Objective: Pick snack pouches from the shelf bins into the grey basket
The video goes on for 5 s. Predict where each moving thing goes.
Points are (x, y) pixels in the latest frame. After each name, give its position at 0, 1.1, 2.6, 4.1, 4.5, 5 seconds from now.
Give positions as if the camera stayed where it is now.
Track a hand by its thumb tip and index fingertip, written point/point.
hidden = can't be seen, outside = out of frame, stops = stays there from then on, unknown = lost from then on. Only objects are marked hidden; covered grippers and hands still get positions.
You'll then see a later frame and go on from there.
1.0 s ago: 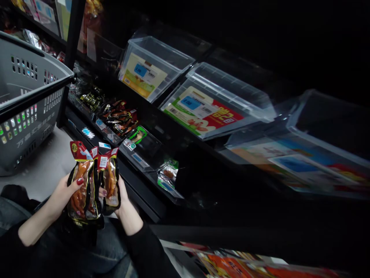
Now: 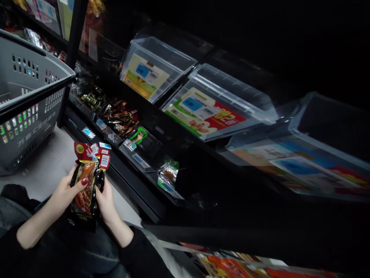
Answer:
bunch of red and black snack pouches: (88, 185) (80, 178) (84, 182) (81, 187) (78, 191) (101, 142)
right hand: (90, 181)/(91, 171) (109, 173)/(109, 171) (93, 177)/(91, 170) (89, 178)/(93, 166) (88, 182)/(90, 167) (103, 144)/(105, 145)

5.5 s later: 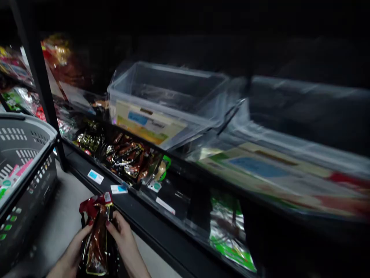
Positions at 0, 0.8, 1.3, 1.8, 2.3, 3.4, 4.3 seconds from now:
bunch of red and black snack pouches: (97, 236) (86, 239) (87, 243) (88, 242) (93, 246) (93, 257) (95, 252)
red and black snack pouch: hidden (133, 219) (160, 244) (147, 223) (131, 240) (120, 228) hidden
left hand: (98, 220)/(105, 218) (92, 221)/(87, 208) (93, 225)/(88, 212) (95, 224)/(90, 209) (97, 225)/(96, 215) (92, 232)/(96, 227) (94, 230)/(100, 228)
right hand: (106, 220)/(105, 220) (140, 214)/(141, 220) (157, 223)/(151, 223) (160, 216)/(156, 218) (135, 223)/(135, 227) (124, 225)/(125, 211) (118, 228)/(111, 220)

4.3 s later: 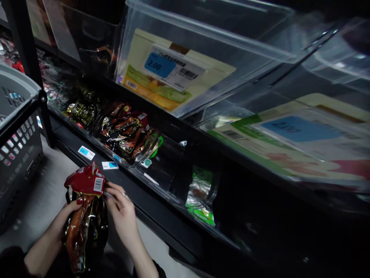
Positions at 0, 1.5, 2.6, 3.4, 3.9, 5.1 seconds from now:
bunch of red and black snack pouches: (86, 220) (79, 202) (93, 215) (92, 215) (91, 216) (87, 208)
left hand: (86, 201)/(91, 199) (82, 191)/(81, 190) (87, 200)/(91, 194) (92, 204)/(94, 200) (90, 200)/(97, 200) (88, 201)/(92, 200)
right hand: (110, 198)/(104, 191) (119, 200)/(116, 193) (114, 189)/(111, 190) (107, 192)/(103, 188) (114, 193)/(114, 185) (99, 208)/(104, 215)

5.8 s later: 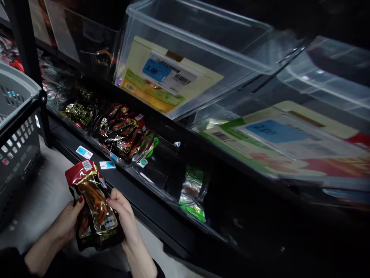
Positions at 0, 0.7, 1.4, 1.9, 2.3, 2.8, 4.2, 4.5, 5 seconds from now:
bunch of red and black snack pouches: (92, 207) (85, 197) (93, 202) (92, 205) (92, 206) (92, 207) (90, 210) (87, 205) (83, 195)
left hand: (86, 195)/(92, 194) (89, 194)/(93, 200) (91, 195)/(97, 197) (83, 192)/(91, 195) (86, 195)/(94, 196) (91, 201)/(97, 206) (89, 197)/(95, 206) (87, 194)/(91, 206) (88, 197)/(95, 196)
right hand: (108, 198)/(115, 205) (91, 222)/(85, 216) (97, 209)/(104, 201) (108, 199)/(106, 193) (98, 215)/(99, 190) (92, 213)/(91, 189) (98, 213)/(100, 183) (95, 209)/(100, 212) (96, 223)/(91, 233)

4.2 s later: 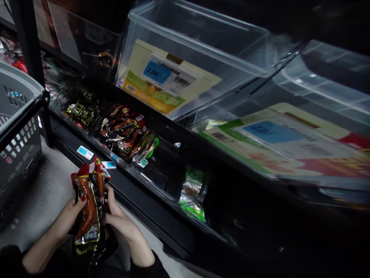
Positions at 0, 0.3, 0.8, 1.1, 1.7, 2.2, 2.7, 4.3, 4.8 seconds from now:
bunch of red and black snack pouches: (91, 208) (88, 204) (85, 194) (85, 200) (79, 194) (91, 197) (90, 198) (89, 200) (86, 196)
left hand: (90, 196)/(96, 205) (89, 193)/(92, 205) (89, 196)/(96, 195) (91, 195)/(95, 194) (87, 190)/(91, 191) (88, 191)/(95, 189) (92, 196)/(96, 192) (94, 203)/(66, 174) unknown
right hand: (99, 212)/(101, 183) (96, 208)/(101, 211) (97, 221)/(92, 231) (88, 219)/(89, 218) (78, 228)/(82, 201) (113, 191)/(109, 188) (104, 196)/(109, 200) (101, 195)/(101, 186) (96, 196)/(90, 190)

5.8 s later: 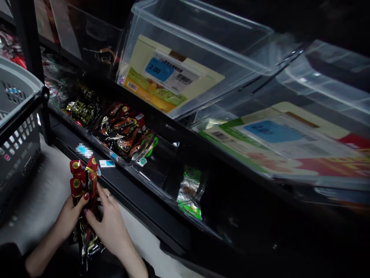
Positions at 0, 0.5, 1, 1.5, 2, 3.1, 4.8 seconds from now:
bunch of red and black snack pouches: (86, 202) (86, 210) (78, 212) (80, 207) (77, 192) (77, 197) hidden
left hand: (88, 192)/(89, 186) (91, 195)/(90, 189) (84, 196)/(81, 180) (84, 189)/(83, 188) (77, 186)/(81, 178) (80, 184)/(78, 181) unknown
right hand: (89, 210)/(96, 179) (107, 195)/(106, 179) (122, 192)/(119, 180) (114, 195)/(116, 176) (87, 217)/(86, 186) (120, 185)/(115, 171) (127, 188)/(115, 177)

